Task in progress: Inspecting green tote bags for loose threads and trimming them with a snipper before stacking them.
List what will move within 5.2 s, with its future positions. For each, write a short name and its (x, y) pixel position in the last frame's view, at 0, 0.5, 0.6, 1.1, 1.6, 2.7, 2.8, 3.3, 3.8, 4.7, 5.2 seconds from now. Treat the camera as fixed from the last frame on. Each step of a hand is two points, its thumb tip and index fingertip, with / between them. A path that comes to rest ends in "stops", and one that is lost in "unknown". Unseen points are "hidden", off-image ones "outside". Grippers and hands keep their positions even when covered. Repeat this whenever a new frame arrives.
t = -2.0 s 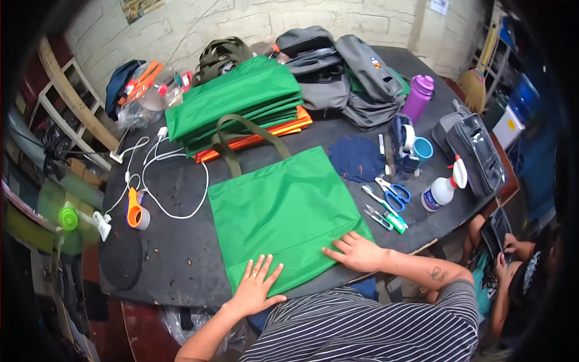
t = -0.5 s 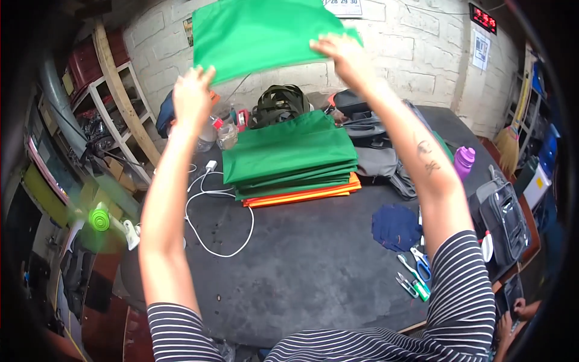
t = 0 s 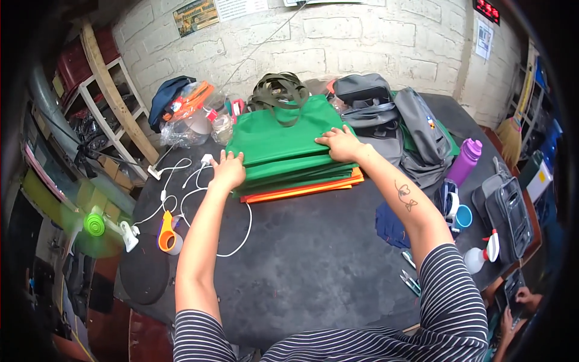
green tote bag with olive handles: (285, 134) (283, 137) (287, 132) (289, 165) stops
green tote bag with white logo: (445, 138) (445, 138) (445, 138) (451, 139) (448, 139) (372, 85) (337, 116) (306, 267) (311, 281) (317, 266) (317, 263)
thread snipper: (411, 283) (411, 283) (411, 283) (411, 283) (411, 283) (411, 283) (411, 283) (411, 283) (408, 280) (385, 292) (380, 285)
grey zippered bag: (422, 127) (422, 127) (422, 127) (422, 127) (426, 122) (440, 173) stops
left hand: (240, 167)/(240, 150) (343, 239)/(338, 221) (344, 238)/(339, 220) (341, 238)/(337, 220) (340, 240)/(337, 221) (337, 201)/(359, 195) (310, 205)/(335, 184) (254, 309)/(244, 299) (323, 339)/(329, 330) (335, 279)/(343, 276) (359, 290)/(356, 281)
right hand: (332, 151)/(316, 141) (328, 161)/(316, 146) (326, 163)/(314, 146) (405, 150)/(403, 147) (403, 132)/(405, 131) outside outside (393, 202)/(397, 191) (410, 280)/(416, 273) (372, 291)/(372, 294) (371, 287)/(372, 290)

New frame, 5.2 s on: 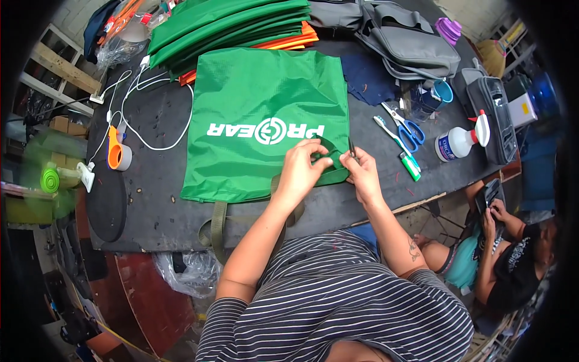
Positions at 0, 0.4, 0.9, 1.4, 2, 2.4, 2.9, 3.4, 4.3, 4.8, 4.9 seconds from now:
thread snipper: (352, 149) (342, 144) (319, 158) (318, 161) (322, 162) (320, 160) (325, 159) (382, 168) (361, 172) (355, 167) (355, 167)
left hand: (328, 160)/(323, 149) (319, 146)/(320, 149) (322, 146)/(323, 149) (323, 148)/(325, 150) (323, 146)/(324, 146) (325, 148)/(324, 149) (316, 143)/(315, 144) (337, 215)/(335, 210) (340, 168)/(337, 156) (334, 165)/(334, 161) (335, 165)/(334, 161)
right hand: (342, 157)/(343, 161) (343, 149)/(350, 139) (335, 163)/(341, 157) (337, 166)/(343, 159) (341, 167)/(347, 162) (339, 165)/(342, 160) (340, 161)/(350, 156) (372, 173)/(378, 159) (359, 180)/(364, 167) (352, 176)/(357, 167) (352, 176)/(357, 166)

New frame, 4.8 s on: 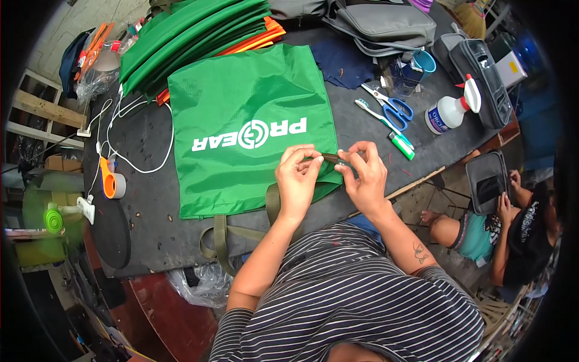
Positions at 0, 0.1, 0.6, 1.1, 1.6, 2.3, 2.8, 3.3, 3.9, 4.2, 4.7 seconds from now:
thread snipper: (335, 158) (334, 159) (349, 162) (346, 166) (344, 157) (337, 151) (347, 160) (347, 164) (339, 178) (335, 177) (348, 152)
left hand: (319, 158)/(318, 153) (320, 158)/(318, 153) (322, 157)/(323, 153) (324, 157)/(325, 159) (315, 152)/(317, 158) (310, 193)/(305, 170) (318, 185)/(318, 167) (316, 173)/(316, 174) (321, 174)/(321, 172) (320, 173)/(320, 171) (315, 165)/(300, 152)
right hand: (340, 166)/(343, 156) (340, 166)/(343, 155) (351, 167)/(354, 158) (352, 175)/(355, 164) (348, 165)/(350, 155) (331, 162)/(335, 148) (336, 174)/(343, 150) (340, 175)/(346, 156) (345, 187)/(350, 177) (343, 186)/(345, 176) (336, 167)/(342, 141)

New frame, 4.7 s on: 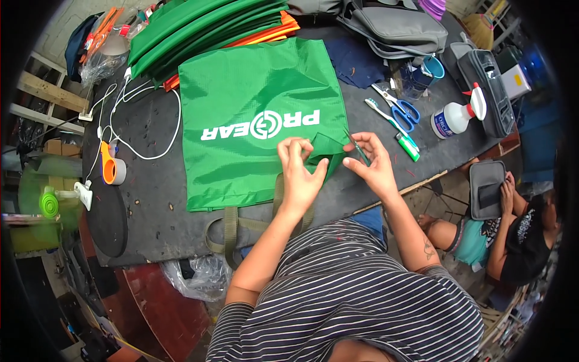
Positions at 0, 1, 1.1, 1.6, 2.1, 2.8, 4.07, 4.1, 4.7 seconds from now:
thread snipper: (357, 148) (349, 150) (349, 150) (352, 153) (372, 159) (383, 154) (384, 162) stops
green lighter: (408, 148) (408, 148) (408, 148) (408, 148) (408, 148) (408, 148) (350, 165) stops
left hand: (324, 159)/(310, 146) (331, 148)/(329, 143) (331, 149)/(330, 144) (331, 152)/(324, 145) (340, 169)/(334, 153) (346, 170)/(335, 152) (338, 156)/(319, 127) (338, 156)/(318, 128) (336, 165)/(301, 136)
right hand: (345, 163)/(352, 138) (348, 155)/(356, 147) (348, 155)/(357, 148) (352, 160)/(359, 149) (368, 171)/(370, 157) (372, 161)/(379, 149) (338, 165)/(348, 157) stops

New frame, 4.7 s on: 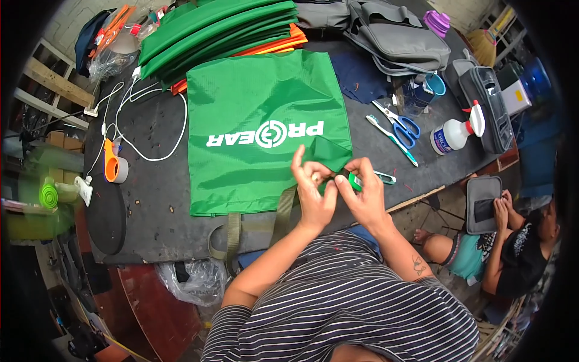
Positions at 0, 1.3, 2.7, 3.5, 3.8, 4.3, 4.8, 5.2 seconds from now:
green tote bag with white logo: (269, 129) (267, 131) (256, 134) (252, 138) (265, 132) (280, 115) (284, 117) (285, 116)
thread snipper: (385, 177) (385, 177) (385, 177) (385, 177) (385, 177) (385, 177) (385, 177) (403, 165)
green lighter: (353, 181) (342, 188) hidden (310, 52) (329, 58) (362, 101) (388, 131) (392, 133)
left hand: (336, 178)/(303, 148) (310, 178)/(314, 158) (358, 218)/(362, 187) (354, 238)/(363, 193) (302, 250)/(315, 236) (235, 176)/(248, 154) (273, 158)/(284, 139) (262, 138)/(292, 119)
right hand: (337, 179)/(349, 169) (331, 190)/(347, 177) (312, 205)/(303, 188) (310, 58)/(314, 47) (328, 61)/(335, 57) (360, 101)/(363, 93) (391, 135)/(402, 123) (408, 156)/(403, 156)

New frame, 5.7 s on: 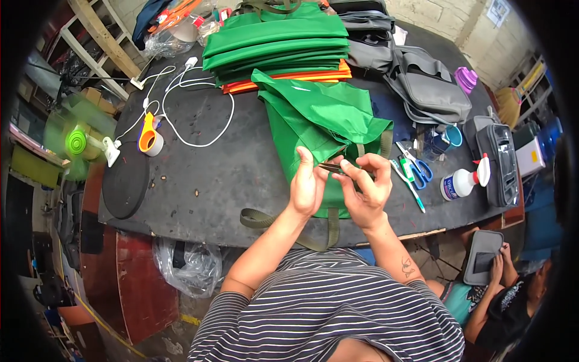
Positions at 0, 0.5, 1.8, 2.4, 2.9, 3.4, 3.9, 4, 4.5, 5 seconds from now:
green tote bag with white logo: (326, 134) (325, 134) (316, 135) (316, 136) (318, 135) (316, 136) (318, 136) (317, 136) (312, 137) (310, 134)
thread snipper: (338, 169) (339, 169) (345, 153) (356, 163) (345, 189) (349, 171) (327, 164) (326, 164) (324, 149) (301, 171)
left hand: (297, 147)/(331, 136) (294, 146)/(329, 133) (284, 146)/(296, 131) (306, 145)/(311, 143) (311, 145)/(313, 146) (299, 145)/(304, 144) (304, 148)/(305, 145) (304, 148)/(307, 145) (285, 148)/(294, 137) (270, 155)/(282, 145)
right hand: (340, 174)/(344, 163) (336, 174)/(344, 164) (328, 157)/(342, 139) (337, 161)/(351, 147) (329, 177)/(332, 169) (327, 169)/(346, 152) (326, 171)/(335, 158) (325, 170)/(334, 158) (317, 158)/(312, 129) (298, 168)/(293, 148)

